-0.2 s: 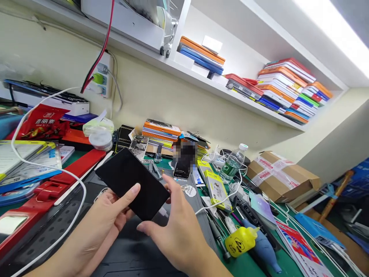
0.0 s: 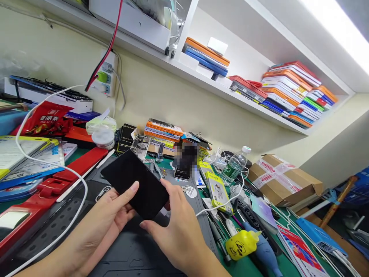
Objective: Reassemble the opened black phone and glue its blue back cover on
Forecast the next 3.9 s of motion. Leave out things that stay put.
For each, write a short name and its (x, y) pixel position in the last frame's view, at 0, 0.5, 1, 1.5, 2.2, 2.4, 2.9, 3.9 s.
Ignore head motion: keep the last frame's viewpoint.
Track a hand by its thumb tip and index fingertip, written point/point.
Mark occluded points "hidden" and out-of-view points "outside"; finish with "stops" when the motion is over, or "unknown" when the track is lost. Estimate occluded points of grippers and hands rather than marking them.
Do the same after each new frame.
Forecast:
white charging cable: (224, 205) (219, 197) (220, 197) (217, 198) (218, 200) (218, 199) (217, 199) (223, 199)
left hand: (144, 183)/(145, 175) (134, 177)/(138, 175) (133, 177)/(135, 176) (135, 176)/(138, 173) (136, 177)/(137, 176) (137, 177)/(138, 178) (138, 177)/(143, 169) (140, 179)/(142, 176)
right hand: (146, 225)/(160, 181) (157, 211)/(164, 180) (163, 203)/(163, 184) (157, 212)/(162, 181) (147, 215)/(162, 179) (148, 215)/(163, 179) (150, 214)/(164, 179) (150, 217)/(163, 181)

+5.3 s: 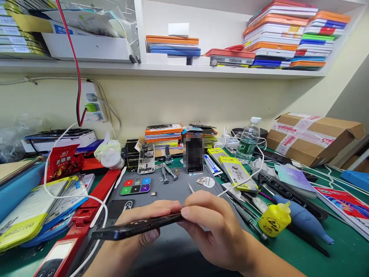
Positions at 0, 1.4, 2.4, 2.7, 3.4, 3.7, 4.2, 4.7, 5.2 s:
black phone with open back: (141, 225) (161, 251) (165, 199) (168, 199) (164, 199) (162, 199) (147, 192) stops
white charging cable: (239, 184) (210, 172) (244, 195) (244, 194) (248, 199) (247, 200) (237, 182) stops
left hand: (162, 225)/(168, 211) (155, 252)/(150, 231) (160, 195)/(159, 186) (162, 197)/(162, 193) (162, 204)/(158, 200) (167, 205)/(160, 197) (148, 192)/(148, 188) (146, 188)/(147, 188) (145, 187)/(148, 182)
right hand: (187, 217)/(180, 214) (190, 214)/(180, 217) (178, 193)/(175, 182) (178, 192)/(175, 180) (179, 198)/(176, 182) (179, 197)/(178, 185) (180, 197)/(181, 197) (178, 201)/(177, 201) (179, 202)/(179, 205)

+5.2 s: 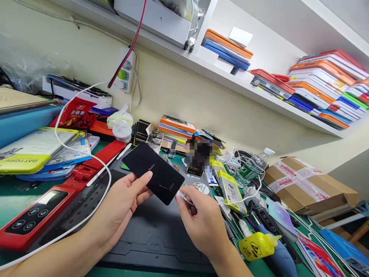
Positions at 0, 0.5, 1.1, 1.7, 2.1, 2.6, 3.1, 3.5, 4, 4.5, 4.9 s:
black phone with open back: (153, 173) (153, 173) (153, 174) (152, 173) (151, 173) (150, 172) (151, 173) (151, 175) (147, 171) (147, 166) (159, 178)
white charging cable: (244, 200) (244, 199) (244, 200) (244, 198) (244, 198) (244, 199) (244, 199) (243, 200) (244, 203) (225, 177) (244, 204)
left hand: (154, 171)/(156, 167) (153, 171)/(157, 166) (154, 172)/(157, 169) (153, 173)/(157, 167) (153, 173)/(157, 169) (153, 171)/(156, 165) (153, 172)/(157, 167) (152, 173)/(157, 167) (146, 171)/(148, 166) (149, 167)/(151, 157) (159, 174)/(164, 169)
right hand: (180, 197)/(178, 200) (180, 196)/(179, 202) (181, 197)/(179, 196) (171, 203)/(178, 196) (171, 204)/(177, 195) (179, 199)/(176, 193) (180, 196)/(177, 195) (180, 197)/(176, 195) (188, 197)/(177, 185) (234, 170)/(236, 158) (209, 189)/(207, 172)

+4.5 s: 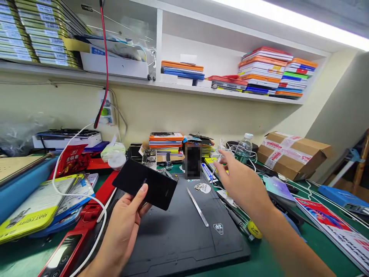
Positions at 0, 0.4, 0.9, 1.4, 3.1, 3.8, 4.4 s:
black phone with open back: (145, 185) (156, 192) (156, 198) (176, 201) (147, 254) (155, 247) (146, 250)
white charging cable: (214, 171) (234, 190) stops
left hand: (147, 185)/(147, 176) (153, 189)/(159, 182) (156, 188)/(162, 183) (146, 185)/(157, 197) outside/(141, 236) outside/(159, 251) (126, 232)/(134, 226)
right hand: (217, 163)/(217, 152) (198, 186)/(193, 173) (159, 228)/(162, 188) (195, 196)/(165, 200) (234, 196)/(226, 200) (238, 212)/(226, 205) (241, 203)/(236, 203)

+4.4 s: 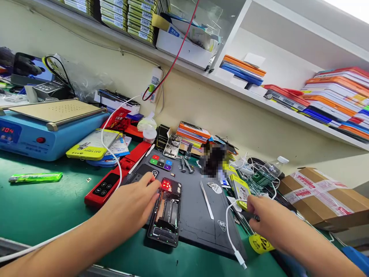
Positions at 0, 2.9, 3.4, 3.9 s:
black phone with open back: (165, 212) (173, 192) (164, 190) (156, 188)
right hand: (256, 217)/(250, 215) (195, 180)/(201, 183) (206, 172)/(206, 186) (202, 177)/(199, 182)

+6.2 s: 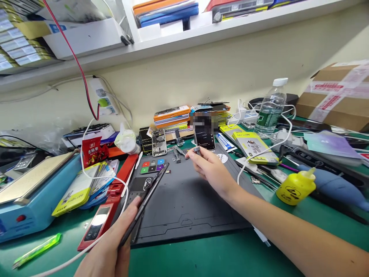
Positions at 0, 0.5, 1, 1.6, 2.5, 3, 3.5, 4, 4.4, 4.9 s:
black phone with open back: (145, 202) (160, 207) (175, 212) stops
gray precision screwdriver: (198, 152) (196, 154) (197, 153) (195, 160) (198, 156) (184, 156) (159, 153) (160, 152) (166, 157) (168, 155)
right hand: (189, 150)/(188, 158) (187, 153)/(186, 160) (188, 151)/(186, 159) (185, 155)/(187, 157) (190, 154)/(193, 149) (178, 153)/(185, 149) (153, 153)/(158, 149) (154, 151)/(162, 147) (160, 153)/(169, 149) (164, 151)/(171, 148)

